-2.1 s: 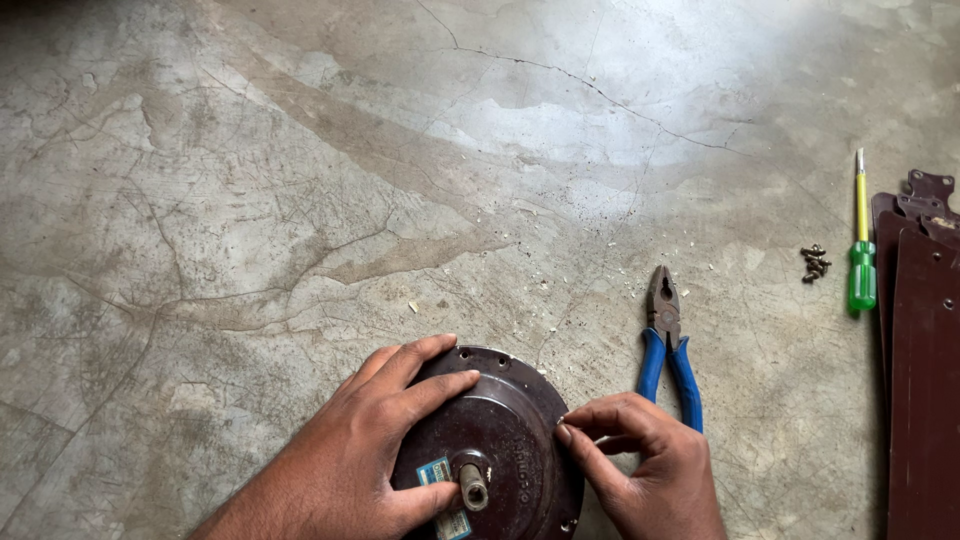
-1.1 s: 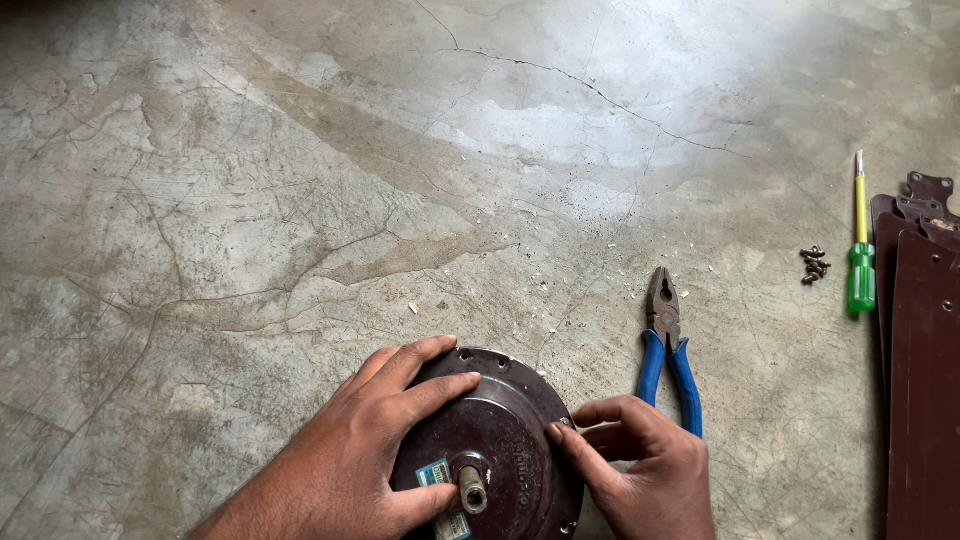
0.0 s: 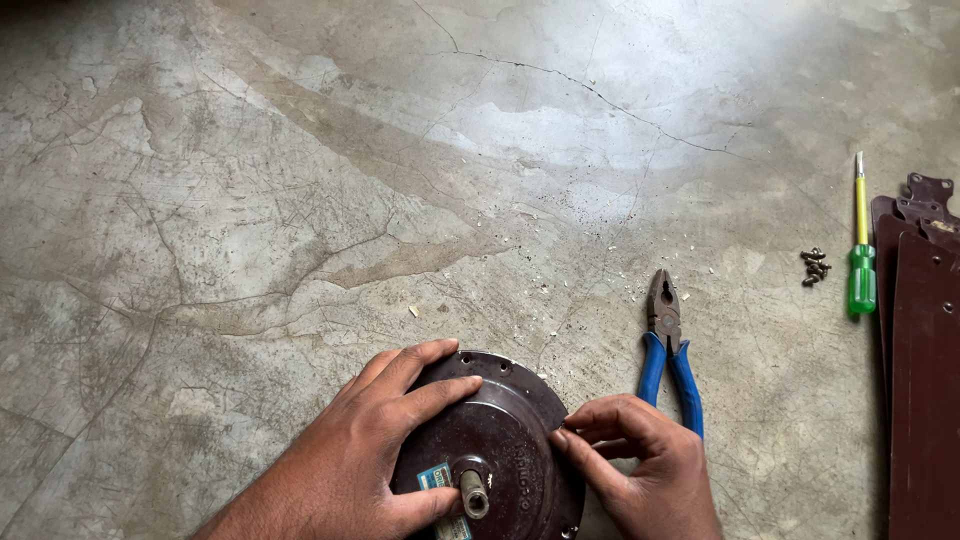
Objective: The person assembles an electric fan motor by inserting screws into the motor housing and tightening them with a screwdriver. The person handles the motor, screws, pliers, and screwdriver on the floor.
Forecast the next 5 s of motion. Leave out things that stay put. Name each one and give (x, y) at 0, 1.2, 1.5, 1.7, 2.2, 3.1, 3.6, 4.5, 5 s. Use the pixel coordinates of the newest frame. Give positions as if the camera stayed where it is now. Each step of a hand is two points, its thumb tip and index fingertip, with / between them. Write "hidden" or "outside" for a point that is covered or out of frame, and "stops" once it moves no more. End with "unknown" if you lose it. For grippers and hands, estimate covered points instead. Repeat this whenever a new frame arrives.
round dark brown fan motor: (485, 461) (485, 461) (485, 461) (486, 461) (486, 460) (484, 459) (484, 462) (463, 498) (487, 524)
left hand: (453, 503)/(473, 385) (450, 502)/(472, 386) (451, 505)/(472, 385) (452, 502)/(472, 384) (455, 503)/(474, 380) (451, 500)/(474, 382) (451, 503)/(473, 385) (440, 510)/(467, 385) outside/(437, 437)
right hand: (561, 437)/(568, 420) (566, 440)/(568, 424) (571, 442)/(568, 425) (568, 440)/(573, 425) (564, 441)/(566, 415) (567, 432)/(570, 420) (570, 436)/(568, 421) (559, 427)/(566, 419) (603, 530)/(634, 472)

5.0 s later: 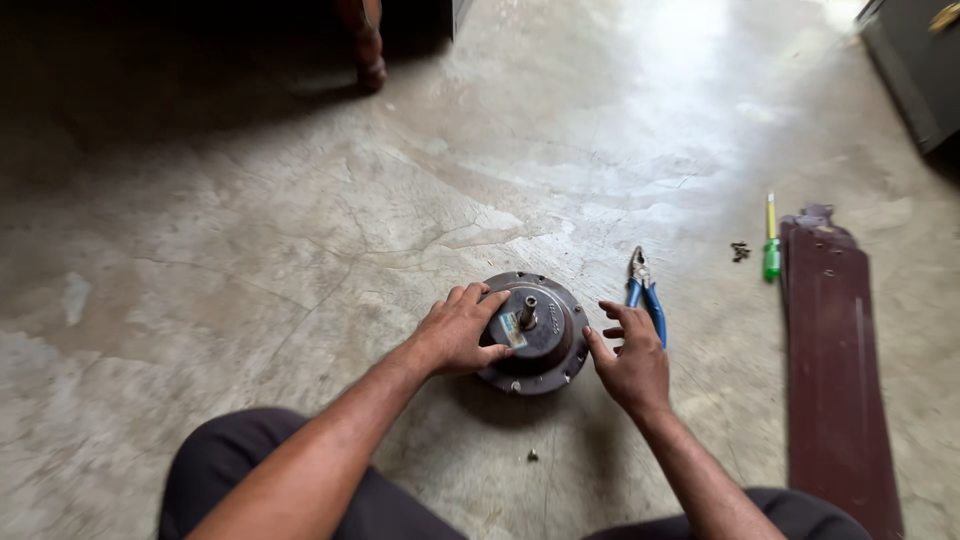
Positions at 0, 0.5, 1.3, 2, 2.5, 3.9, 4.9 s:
round dark brown fan motor: (528, 333) (515, 349) (515, 343) (510, 326) (511, 329) (504, 372) (505, 370)
small metal screw: (533, 455) (533, 455) (584, 320) (571, 340) (569, 336) (571, 343) (561, 352)
left hand: (506, 357)/(503, 291) (539, 426)/(546, 374) (519, 368)/(497, 336) (532, 389)/(500, 332) (520, 362)/(460, 303) (522, 432)/(508, 312) (517, 432)/(513, 314)
right hand: (587, 331)/(602, 305) (532, 459)/(534, 433) (585, 333)/(582, 326) (571, 346)/(576, 343) (568, 333)/(569, 335) (575, 349)/(573, 340) (566, 357)/(565, 347)

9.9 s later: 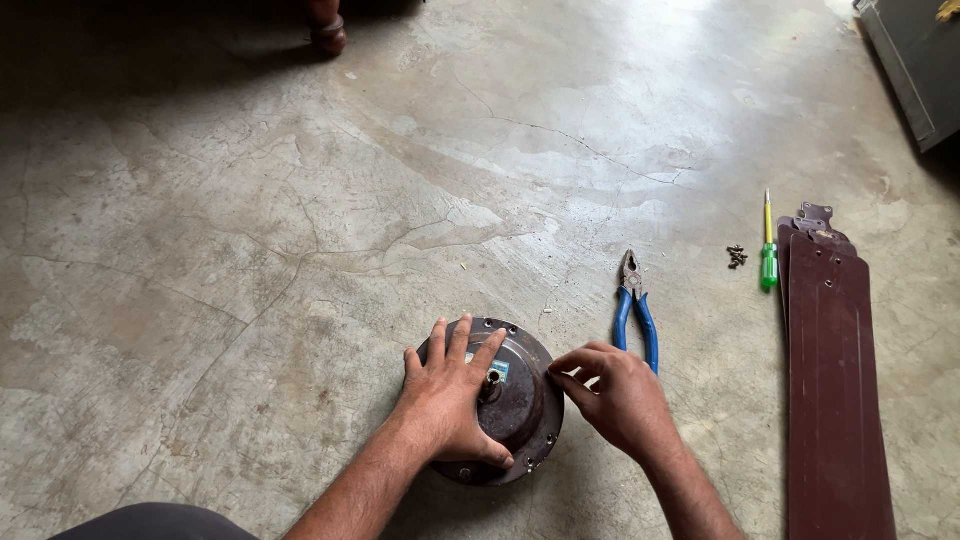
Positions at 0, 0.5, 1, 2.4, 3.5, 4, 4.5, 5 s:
right hand: (554, 383)/(554, 370) (552, 384)/(555, 376) (554, 383)/(557, 374) (555, 380)/(563, 353) (554, 377)/(557, 373) (554, 369)/(555, 361) (554, 373)/(557, 367) (553, 371)/(557, 346)

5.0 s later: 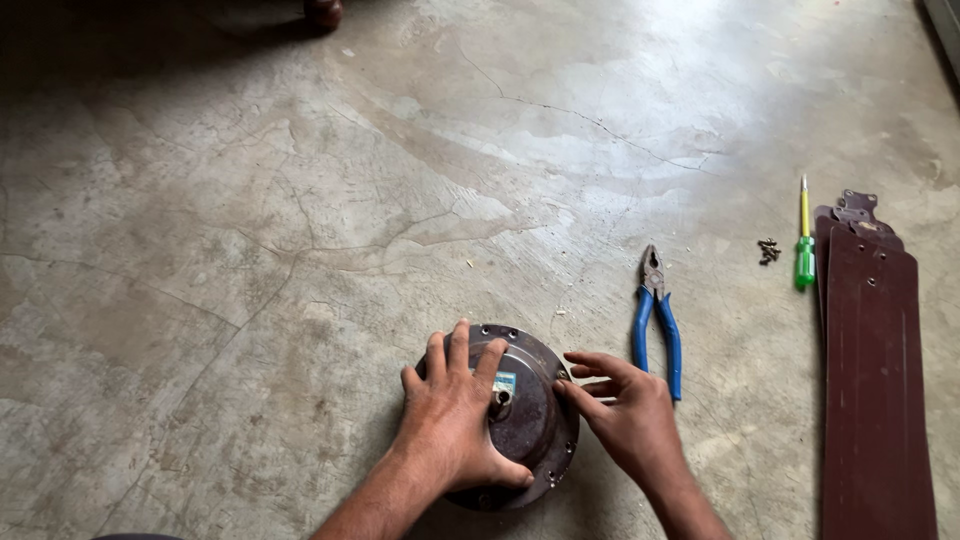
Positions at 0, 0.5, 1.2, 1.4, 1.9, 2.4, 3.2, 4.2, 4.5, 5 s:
round dark brown fan motor: (495, 415) (494, 414) (494, 415) (492, 415) (498, 386) (505, 364) (515, 315) (512, 373) (508, 371) (499, 351)
left hand: (516, 490)/(494, 343) (515, 489)/(494, 341) (515, 488)/(493, 342) (516, 486)/(492, 340) (520, 479)/(491, 336) (526, 485)/(489, 347) (508, 421)/(461, 324) (425, 393)/(420, 379) (420, 389)/(416, 385) (423, 379)/(412, 365)
right hand: (563, 388)/(569, 359) (563, 381)/(572, 385) (566, 380)/(568, 373) (563, 380)/(567, 373) (557, 374)/(556, 363) (552, 377)/(563, 372) (598, 452)/(616, 412) (521, 503)/(523, 484) (523, 492)/(527, 482) (546, 444)/(548, 436)

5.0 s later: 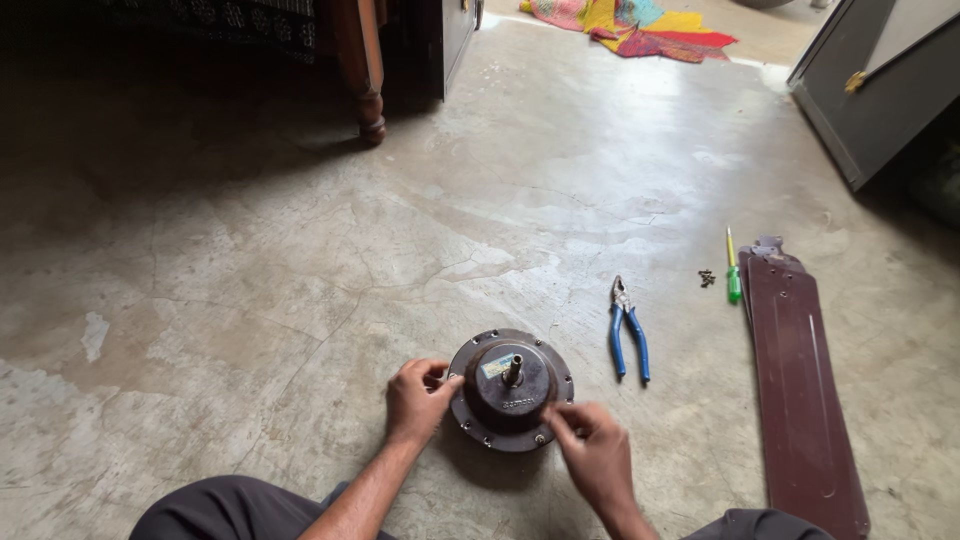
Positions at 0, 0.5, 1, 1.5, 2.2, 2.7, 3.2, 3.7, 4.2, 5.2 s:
round dark brown fan motor: (510, 390) (510, 396) (506, 387) (519, 381) (510, 363) (516, 354) stops
green-handled screwdriver: (734, 270) (734, 270) (734, 270) (734, 270) (734, 270) (734, 270) (734, 270) (738, 261) (746, 254) (585, 385)
left hand: (456, 379)/(447, 370) (452, 372)/(449, 369) (460, 384)/(447, 361) (488, 414)/(470, 379) (506, 391)/(486, 346) (697, 335)/(698, 322) (742, 289)/(737, 283) (741, 289)/(732, 280) (748, 251)/(739, 264) (483, 370)/(484, 367)
right hand: (549, 418)/(551, 417) (543, 347)/(544, 341) (550, 401)/(555, 395) (544, 447)/(544, 441) (556, 389)/(563, 381) (727, 296)/(724, 294) (771, 291)/(763, 288) (783, 305)/(764, 303) (755, 269)/(767, 241) (562, 402)/(568, 382)

